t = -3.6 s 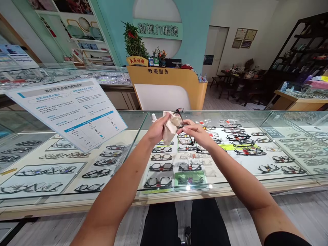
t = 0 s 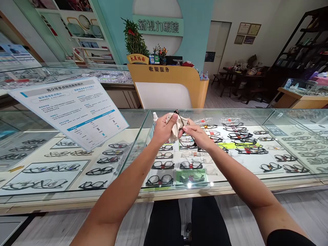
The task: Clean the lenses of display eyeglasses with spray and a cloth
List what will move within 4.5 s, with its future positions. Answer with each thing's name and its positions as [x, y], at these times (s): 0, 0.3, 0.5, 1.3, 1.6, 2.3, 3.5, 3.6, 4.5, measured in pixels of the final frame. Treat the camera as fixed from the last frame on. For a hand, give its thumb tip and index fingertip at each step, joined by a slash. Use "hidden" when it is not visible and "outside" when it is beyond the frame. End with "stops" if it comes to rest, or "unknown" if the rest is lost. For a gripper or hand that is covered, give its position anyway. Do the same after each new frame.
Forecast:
black thick-framed eyeglasses: [182, 128] [186, 126] [185, 128] [183, 130] [185, 125] [196, 120] [187, 70] [186, 70] [181, 72]
beige cleaning cloth: [176, 126] [178, 124] [178, 126] [178, 125] [174, 125] [168, 144] [163, 139] stops
left hand: [179, 115]/[177, 124] [185, 124]/[182, 120] [187, 123]/[182, 119] [183, 117]/[178, 122] [169, 109]/[172, 119] [177, 125]/[176, 116] [179, 87]/[155, 53] [180, 87]/[156, 54] [173, 84]/[151, 61]
right hand: [182, 127]/[179, 139] [187, 123]/[184, 134] [184, 126]/[182, 137] [183, 128]/[180, 139] [188, 121]/[183, 133] [197, 116]/[193, 127] [202, 94]/[217, 56] [201, 91]/[216, 57] [198, 82]/[208, 67]

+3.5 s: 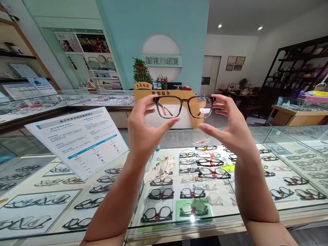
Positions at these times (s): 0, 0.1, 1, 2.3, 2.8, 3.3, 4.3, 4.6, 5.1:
black thick-framed eyeglasses: [184, 107] [184, 107] [180, 107] [180, 108] [182, 109] [183, 109] [178, 104] [178, 105] [181, 107]
left hand: [179, 119]/[159, 95] [179, 119]/[159, 96] [173, 116]/[155, 99] [179, 116]/[156, 99] [180, 118]/[158, 99] [179, 118]/[158, 101] [179, 114]/[153, 94] [178, 116]/[149, 94] [182, 123]/[149, 96]
right hand: [199, 127]/[208, 96] [198, 123]/[207, 96] [194, 115]/[202, 101] [197, 118]/[199, 105] [198, 119]/[201, 107] [200, 119]/[204, 106] [194, 115]/[202, 92] [201, 109]/[201, 96] [210, 104]/[209, 101]

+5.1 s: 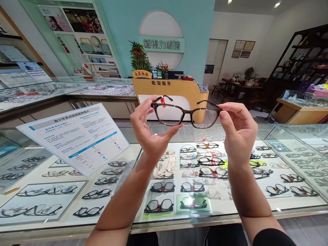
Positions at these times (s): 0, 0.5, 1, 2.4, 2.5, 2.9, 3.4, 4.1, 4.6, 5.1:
black thick-framed eyeglasses: [187, 115] [188, 114] [190, 115] [185, 116] [186, 116] [189, 128] [189, 128] [192, 120] [223, 170] [224, 184]
left hand: [186, 131]/[150, 102] [186, 131]/[153, 102] [188, 130]/[156, 103] [185, 135]/[153, 103] [184, 135]/[156, 101] [184, 138]/[178, 102] [186, 140]/[181, 103] [193, 129]/[192, 128] [218, 170]/[214, 172] [220, 184]/[217, 186]
right hand: [221, 113]/[219, 109] [221, 112]/[221, 107] [221, 110]/[221, 108] [214, 112]/[213, 110] [214, 112]/[212, 110] [196, 129]/[195, 130] [192, 132]/[190, 135] [195, 132]/[190, 127] [252, 172]/[255, 181] [251, 185]/[260, 201]

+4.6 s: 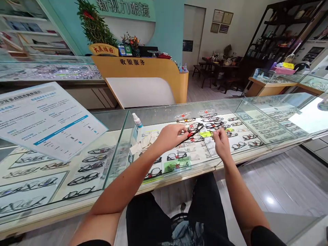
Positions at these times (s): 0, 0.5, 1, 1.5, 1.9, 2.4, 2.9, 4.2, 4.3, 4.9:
black thick-framed eyeglasses: [192, 132] [195, 145] [194, 142] [193, 140] [189, 142] stops
left hand: [187, 132]/[185, 136] [193, 146]/[191, 148] [193, 142]/[191, 144] [192, 140]/[190, 143] [190, 133]/[188, 134] [191, 132]/[189, 134] [190, 131]/[189, 134] [188, 128]/[187, 131] stops
right hand: [214, 131]/[216, 137] [215, 142]/[221, 151] stops

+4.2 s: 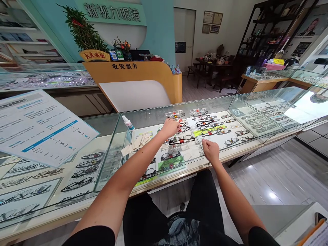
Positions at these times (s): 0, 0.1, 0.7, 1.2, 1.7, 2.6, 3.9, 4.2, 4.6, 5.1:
dark thin-framed eyeglasses with red tag: [180, 128] [180, 129] [180, 127] [155, 115] [135, 114] [137, 114] [142, 115] [142, 114] [129, 110] [136, 114]
left hand: [178, 128]/[178, 130] [178, 129]/[178, 131] [179, 127]/[179, 130] [157, 115]/[156, 118] [144, 119]/[144, 121] [146, 119]/[147, 121] [150, 121]/[151, 124] [147, 119]/[148, 122] [135, 115]/[137, 119] [145, 120]/[145, 121]
right hand: [203, 139]/[208, 148] [203, 139]/[208, 149] [203, 139]/[208, 148] [173, 124]/[175, 128] [144, 122]/[149, 126] [159, 115]/[160, 118] [153, 119]/[156, 122] [155, 118]/[159, 121] [157, 117]/[163, 122] [150, 122]/[153, 119]

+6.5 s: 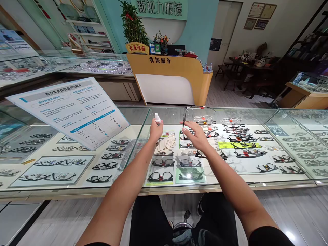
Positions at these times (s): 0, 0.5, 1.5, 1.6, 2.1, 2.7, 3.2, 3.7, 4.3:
beige cleaning cloth: [166, 143] [166, 143] [166, 143] [166, 143] [166, 143] [166, 143] [169, 143] [165, 145] [166, 136]
small white spray bottle: [158, 121] [163, 123] [173, 130] [173, 130] [155, 120] stops
left hand: [164, 123]/[160, 120] [157, 109]/[164, 125] [178, 125]/[174, 134] [177, 125]/[174, 133] [160, 124]/[158, 120] [162, 123]/[156, 119] [175, 138]/[168, 139] [173, 141]/[166, 140] [166, 124]/[164, 125]
right hand: [183, 128]/[178, 124] [183, 128]/[177, 124] [186, 123]/[179, 122] [186, 123]/[179, 122] [187, 123]/[180, 121] [187, 123]/[180, 121] [187, 122]/[180, 120] [188, 123]/[180, 121] [185, 125]/[178, 123]

